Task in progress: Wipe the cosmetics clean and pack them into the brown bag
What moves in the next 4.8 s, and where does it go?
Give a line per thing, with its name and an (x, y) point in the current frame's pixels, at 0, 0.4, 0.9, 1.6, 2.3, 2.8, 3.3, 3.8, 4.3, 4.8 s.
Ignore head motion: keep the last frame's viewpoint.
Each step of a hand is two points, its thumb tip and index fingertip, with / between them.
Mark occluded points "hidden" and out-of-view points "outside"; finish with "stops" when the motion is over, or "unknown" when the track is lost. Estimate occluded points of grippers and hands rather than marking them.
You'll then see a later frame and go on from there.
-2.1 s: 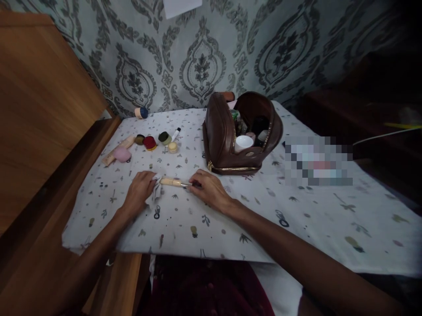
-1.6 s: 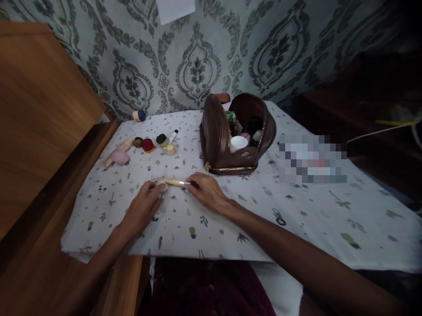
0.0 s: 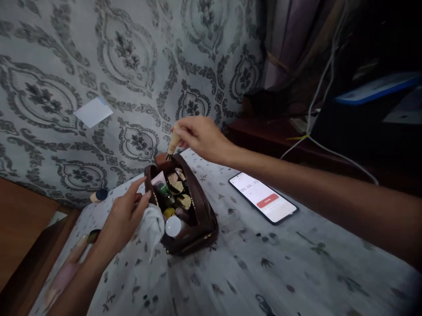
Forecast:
white wipe: (153, 228) (154, 223) (153, 224) (147, 238) hidden hidden (94, 229) outside outside outside
beige cosmetic tube with metallic cap: (174, 142) (162, 157) hidden hidden hidden hidden hidden hidden hidden hidden
slim white tube with black cap: (131, 214) (131, 214) (131, 214) (131, 214) (131, 214) (135, 233) (139, 257) (144, 290) (155, 294) (149, 294)
left hand: (150, 193)/(149, 180) (154, 190)/(153, 181) (153, 192)/(151, 181) (132, 205)/(133, 197) (126, 260)/(131, 257) (139, 206)/(136, 202) (85, 220)/(85, 219) (91, 293)/(97, 288) outside/(134, 306) (111, 309)/(119, 293)
right hand: (174, 129)/(175, 142) (160, 146)/(161, 151) (161, 166)/(163, 169) (156, 158)/(159, 163) (118, 299)/(120, 305) outside (121, 311)/(132, 305) outside outside/(135, 310) outside

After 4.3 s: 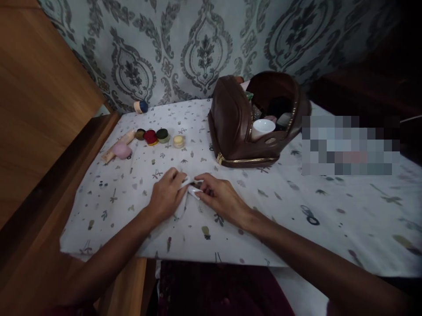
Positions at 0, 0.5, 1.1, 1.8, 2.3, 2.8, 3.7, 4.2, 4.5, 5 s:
white wipe: (183, 198) (167, 192) (163, 191) (161, 188) (170, 185) (191, 203) (186, 195) (166, 186) (164, 180) (160, 172)
slim white tube with black cap: (193, 187) (189, 182) (185, 182) (183, 176) (180, 172) (200, 173) (196, 181) (186, 175) (185, 176) (186, 181)
left hand: (186, 183)/(188, 181) (172, 175)/(173, 171) (169, 177)/(173, 170) (167, 167)/(165, 178) (165, 164)/(170, 167) (196, 189)/(201, 187) (186, 186)/(189, 182) (166, 166)/(172, 174) (162, 161)/(170, 169) (161, 156)/(162, 163)
right hand: (197, 192)/(191, 182) (199, 192)/(192, 189) (197, 193)/(192, 192) (200, 176)/(199, 178) (196, 178)/(199, 183) (191, 193)/(193, 201) (202, 185)/(207, 184) (202, 175)/(206, 177) (198, 184)/(203, 182) (195, 190)/(187, 181)

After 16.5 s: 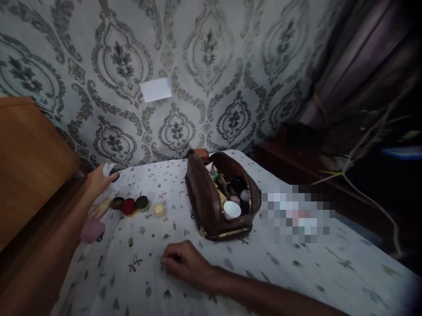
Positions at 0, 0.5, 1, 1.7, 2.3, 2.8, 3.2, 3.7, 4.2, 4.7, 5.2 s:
white wipe: (108, 169) (166, 274) (184, 279) (171, 268) (168, 260) (161, 264) (176, 258) (177, 267) (149, 278) (155, 279) (190, 284)
beige bottle with navy cap: (113, 174) (176, 263) (179, 265) (182, 268) (180, 262) (175, 260) (176, 271) (179, 258) (170, 259) (171, 276) (193, 270)
left hand: (116, 173)/(111, 173) (173, 250)/(175, 249) (198, 258)/(193, 233) (167, 264)/(162, 237) (174, 274)/(155, 266) (165, 279)/(155, 267) (178, 275)/(173, 245) (176, 281)/(185, 275) (149, 276)/(153, 287) (151, 286)/(156, 264) (181, 290)/(185, 255)
right hand: (163, 262)/(163, 272) (177, 281)/(170, 234) (174, 269)/(166, 264) (174, 280)/(171, 263) (173, 280)/(172, 264) (168, 287)/(167, 246) (175, 285)/(167, 246) (174, 299)/(174, 227) (168, 285)/(161, 241) (172, 294)/(164, 252) (187, 301)/(179, 261)

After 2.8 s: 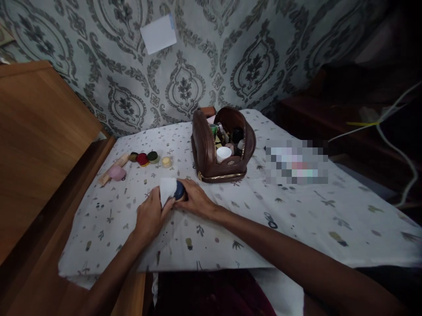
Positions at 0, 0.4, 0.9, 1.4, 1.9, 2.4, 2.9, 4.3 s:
white wipe: (167, 190) (179, 188) (179, 193) (158, 194) (162, 196) (186, 201) (171, 193) (165, 191)
beige bottle with navy cap: (178, 190) (179, 197) (181, 189) (174, 188) (173, 196) (190, 195) (181, 203) (181, 196)
left hand: (169, 198)/(164, 192) (179, 197)/(176, 180) (177, 199)/(185, 198) (158, 192)/(161, 200) (159, 199)/(163, 188) (180, 203)/(184, 185) (177, 186)/(173, 192) (170, 185)/(165, 192)
right hand: (172, 204)/(172, 181) (177, 203)/(172, 181) (176, 209)/(178, 169) (172, 201)/(166, 176) (173, 203)/(168, 182) (184, 210)/(179, 188) (183, 216)/(179, 193) (182, 209)/(183, 187)

